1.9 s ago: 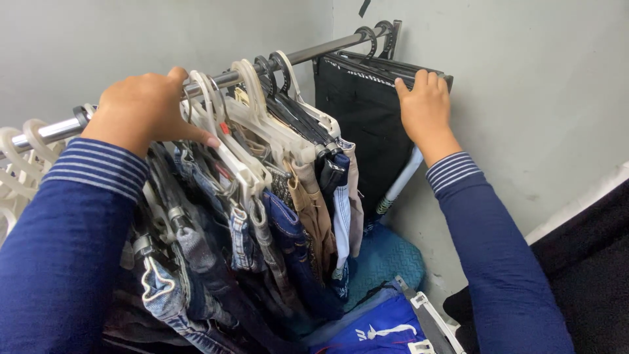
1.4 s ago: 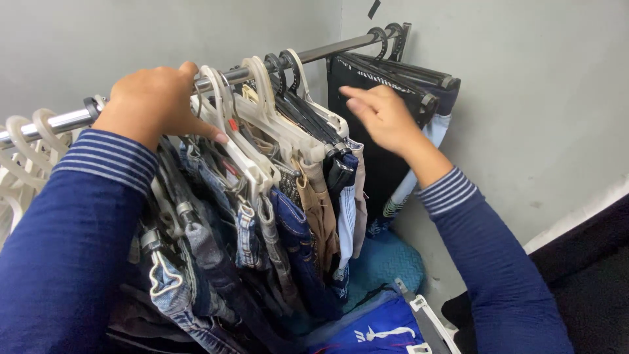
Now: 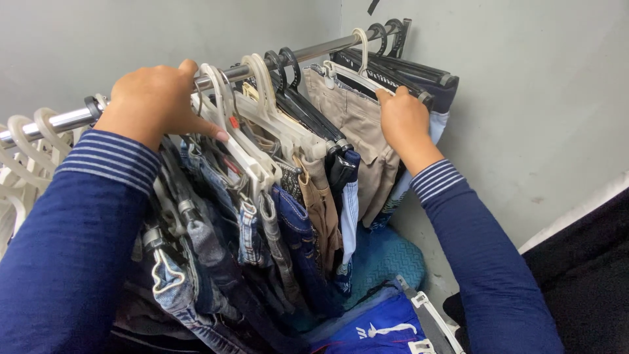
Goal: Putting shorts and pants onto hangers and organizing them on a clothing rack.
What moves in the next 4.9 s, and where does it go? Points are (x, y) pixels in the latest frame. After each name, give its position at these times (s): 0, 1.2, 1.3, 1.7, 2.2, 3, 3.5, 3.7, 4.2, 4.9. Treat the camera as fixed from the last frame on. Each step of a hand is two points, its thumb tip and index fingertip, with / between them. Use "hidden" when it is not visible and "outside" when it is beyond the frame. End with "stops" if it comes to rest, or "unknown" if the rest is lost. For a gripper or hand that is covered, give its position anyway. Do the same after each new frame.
black shorts on black hanger: (378, 76) (392, 82) (392, 83) (431, 102) stops
beige shorts on white hanger: (362, 138) (372, 145) (372, 145) (368, 150) (366, 147) (412, 136) stops
light blue shorts with navy waistband: (349, 211) (349, 211) (349, 211) (349, 211) (349, 211) (363, 199) (358, 162) (357, 148) (357, 146) (367, 214)
right hand: (387, 104)/(383, 91) (410, 98)/(414, 95) (414, 95)/(417, 94) (385, 101)/(386, 83) (368, 105)/(375, 93) (345, 130)/(336, 115) (375, 110)/(367, 99) (384, 107)/(376, 95) (379, 112)/(376, 92) (324, 135)/(313, 128)

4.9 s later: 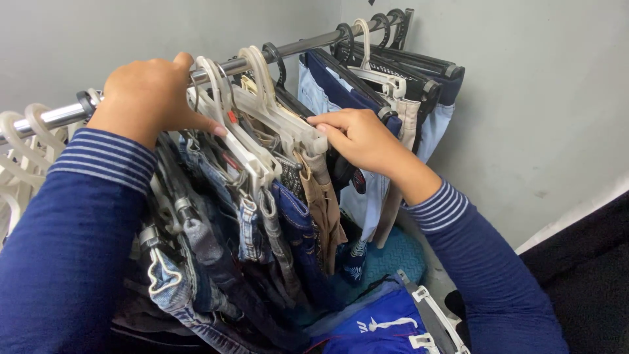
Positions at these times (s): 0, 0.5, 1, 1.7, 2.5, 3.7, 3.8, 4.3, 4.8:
black shorts with leaf print: (342, 175) (339, 171) (333, 139) (335, 146) (350, 198) stops
cream hanger with dark garment: hidden hidden hidden hidden hidden (253, 90) (253, 90) (289, 89) (280, 90)
bunch of faded jeans on hangers: (221, 240) (222, 239) (222, 233) (224, 234) (225, 239) (235, 242) stops
left hand: (219, 139)/(178, 73) (221, 134)/(180, 72) (221, 130)/(179, 74) (222, 129)/(180, 75) (219, 129)/(178, 78) (254, 113)/(254, 62) (254, 115)/(253, 62) (251, 118)/(253, 56) (248, 119)/(248, 56)
right hand: (325, 128)/(314, 121) (332, 127)/(325, 107) (357, 105)/(346, 91) (354, 107)/(348, 94) (298, 126)/(300, 125) (303, 112)/(294, 113) (302, 114)/(294, 113) (321, 102)/(318, 103) (299, 106)/(297, 104)

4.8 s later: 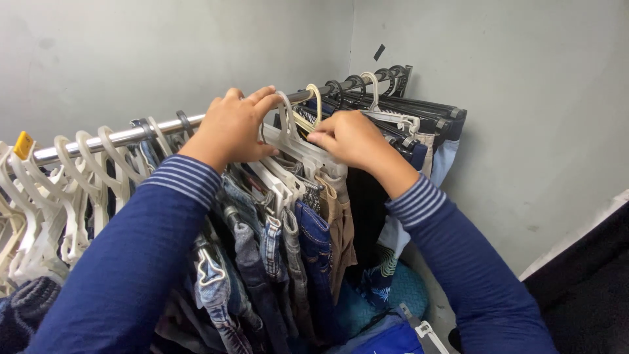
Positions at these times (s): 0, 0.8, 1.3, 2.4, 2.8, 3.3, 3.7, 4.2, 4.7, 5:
cream hanger with dark garment: (311, 120) (311, 120) (311, 120) (311, 120) (311, 120) (311, 120) (311, 135) (315, 134) (325, 130) (328, 128)
tan shorts on translucent hanger: (344, 214) (353, 208) (353, 210) (361, 232) (361, 232) (361, 232) (363, 169) (359, 158) (362, 153) (364, 150)
brown shorts on translucent hanger: (335, 231) (335, 231) (337, 222) (343, 253) (343, 253) (343, 253) (327, 273) (331, 258) (340, 243) (346, 236)
black and white patterned shorts: (312, 195) (312, 195) (312, 195) (315, 210) (325, 212) (332, 220) (335, 245) (335, 249) (334, 229) (338, 234)
dark blue denim shorts on hanger: (317, 251) (317, 251) (317, 251) (317, 251) (317, 251) (317, 251) (274, 240) (268, 238) (271, 229) (271, 228)
bunch of faded jeans on hangers: (252, 261) (255, 255) (255, 257) (254, 263) (255, 264) (250, 259) (218, 285) (171, 298) (151, 309) (156, 309)
left hand: (273, 151)/(276, 99) (264, 111)/(265, 102) (257, 118)/(251, 100) (247, 120)/(237, 103) (252, 130)/(233, 104) (230, 148)/(202, 113) (188, 162)/(157, 125) (108, 173)/(80, 144) (111, 187)/(73, 148) (141, 174)/(92, 145)
right hand: (318, 141)/(316, 140) (341, 140)/(343, 146) (321, 145)/(331, 142) (300, 175)/(292, 168) (319, 170)/(327, 171) (258, 137)/(230, 90) (255, 131)/(243, 107) (260, 130)/(250, 106) (264, 129)/(255, 105) (264, 139)/(253, 94)

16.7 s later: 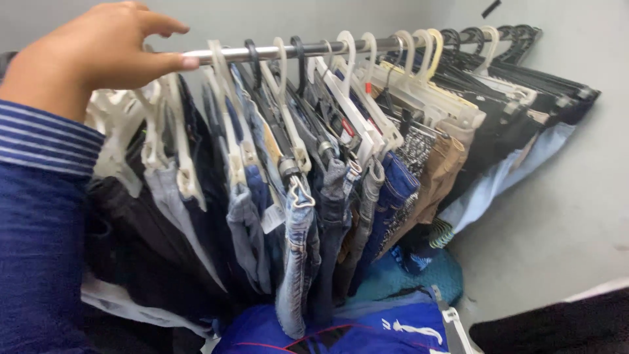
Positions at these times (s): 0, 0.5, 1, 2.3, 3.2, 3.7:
bunch of faded jeans on hangers: (324, 226) (324, 226) (324, 226) (298, 234) (348, 227) (320, 231)
bunch of gray and navy sweatpants: (211, 221) (218, 215) (217, 213) (228, 205) (278, 191) (246, 201)
bunch of dark pants on hangers: (128, 236) (141, 242) (140, 240) (94, 251) (113, 253) (110, 252)
left hand: (195, 62)/(173, 30) (198, 78)/(184, 41) (168, 121)/(142, 46) (80, 106)/(64, 54) (67, 110)/(54, 63) (60, 113)/(41, 52)

